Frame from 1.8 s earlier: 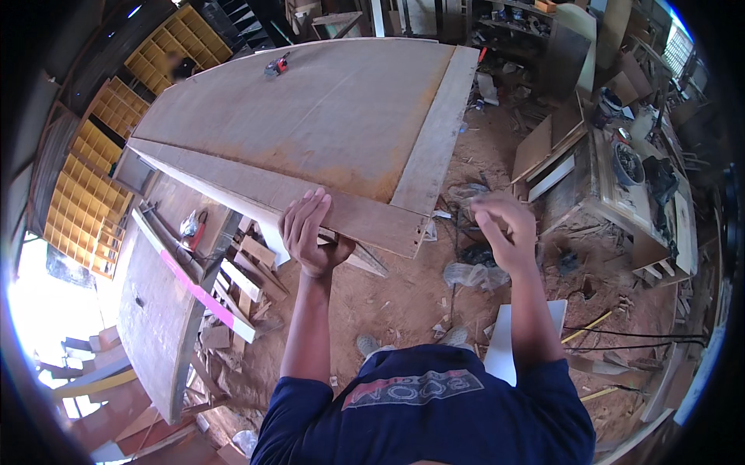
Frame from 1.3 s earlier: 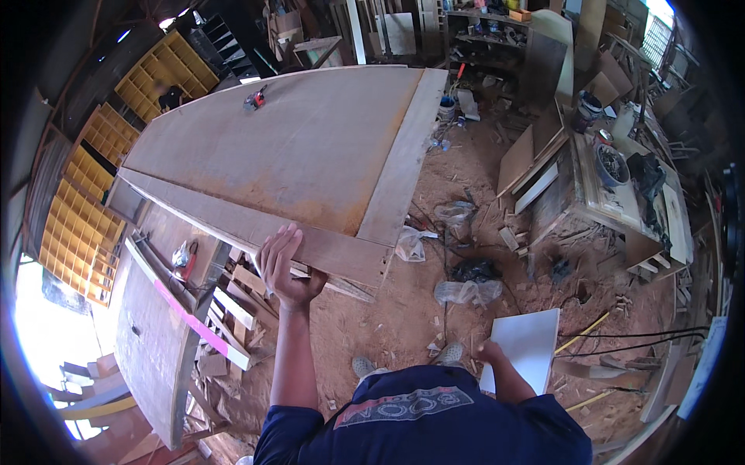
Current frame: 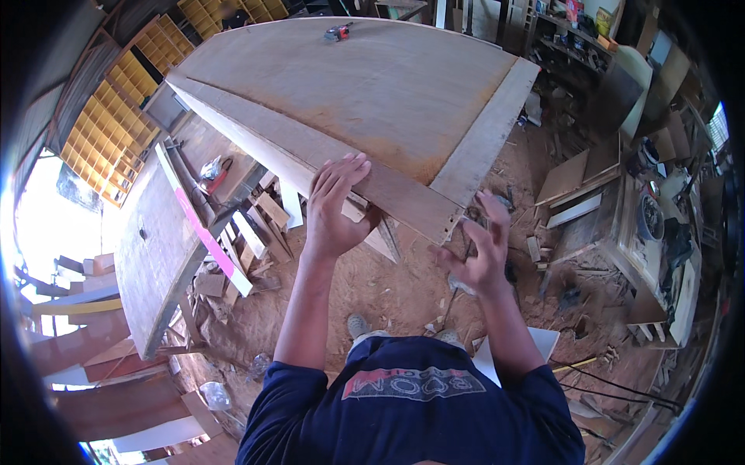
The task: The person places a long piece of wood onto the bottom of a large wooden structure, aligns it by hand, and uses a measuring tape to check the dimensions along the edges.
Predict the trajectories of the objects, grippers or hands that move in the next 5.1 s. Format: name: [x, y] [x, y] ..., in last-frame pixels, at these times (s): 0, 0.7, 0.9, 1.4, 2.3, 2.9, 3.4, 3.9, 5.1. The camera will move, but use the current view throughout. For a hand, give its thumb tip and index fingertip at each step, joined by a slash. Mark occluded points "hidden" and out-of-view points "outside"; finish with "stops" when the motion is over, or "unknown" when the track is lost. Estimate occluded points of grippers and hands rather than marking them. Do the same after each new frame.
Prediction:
large framed plywood panel: [349, 93] [282, 88] [284, 87] [371, 81] [382, 72] [390, 71] [413, 40] [414, 34] [414, 30]
left hand: [368, 203]/[367, 165] [378, 206]/[372, 164] [385, 206]/[378, 165] [379, 191]/[364, 167] [359, 190]/[346, 189] [364, 273]/[334, 260] [404, 232]/[376, 237] [444, 191]/[434, 186] [405, 158]/[387, 167]
right hand: [441, 238]/[464, 214] [440, 233]/[448, 203] [441, 234]/[453, 202] [443, 235]/[438, 204] [541, 127]/[537, 115] [530, 69]/[524, 66] [527, 66]/[524, 67] [526, 64]/[532, 69] [494, 50]/[500, 59]

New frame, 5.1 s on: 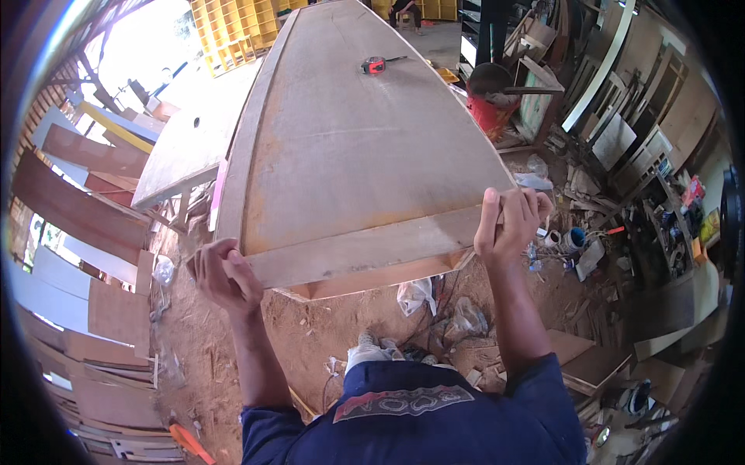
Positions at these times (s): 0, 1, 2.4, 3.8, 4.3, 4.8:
large framed plywood panel: [355, 128] [372, 119] [370, 118] [414, 105] [409, 113] [407, 111]
left hand: [232, 258]/[233, 251] [232, 223]/[237, 223] [249, 207]/[242, 196] [316, 212]/[290, 177] [324, 227]/[299, 193] [328, 235]/[308, 202]
right hand: [489, 200]/[489, 215] [443, 168]/[452, 184] [398, 159]/[422, 134] [402, 196]/[412, 177] [396, 215]/[409, 189] [397, 218]/[407, 184]

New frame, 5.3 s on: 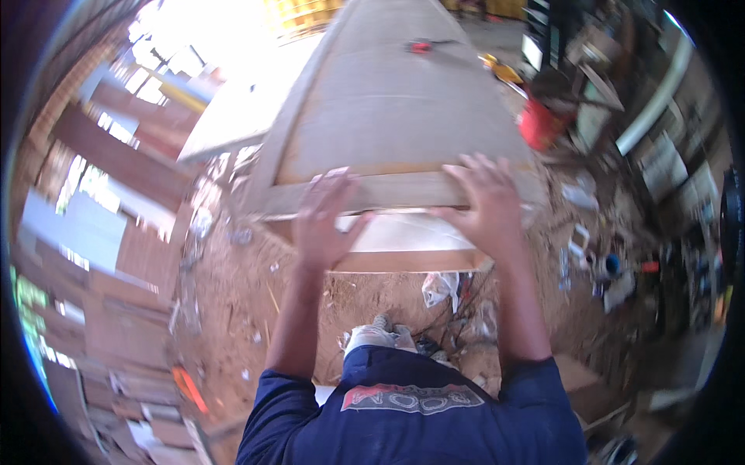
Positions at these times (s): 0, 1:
large framed plywood panel: [396, 95] [345, 98]
left hand: [370, 215]/[351, 182] [280, 230]/[264, 182]
right hand: [434, 212]/[453, 166] [500, 173]/[504, 183]

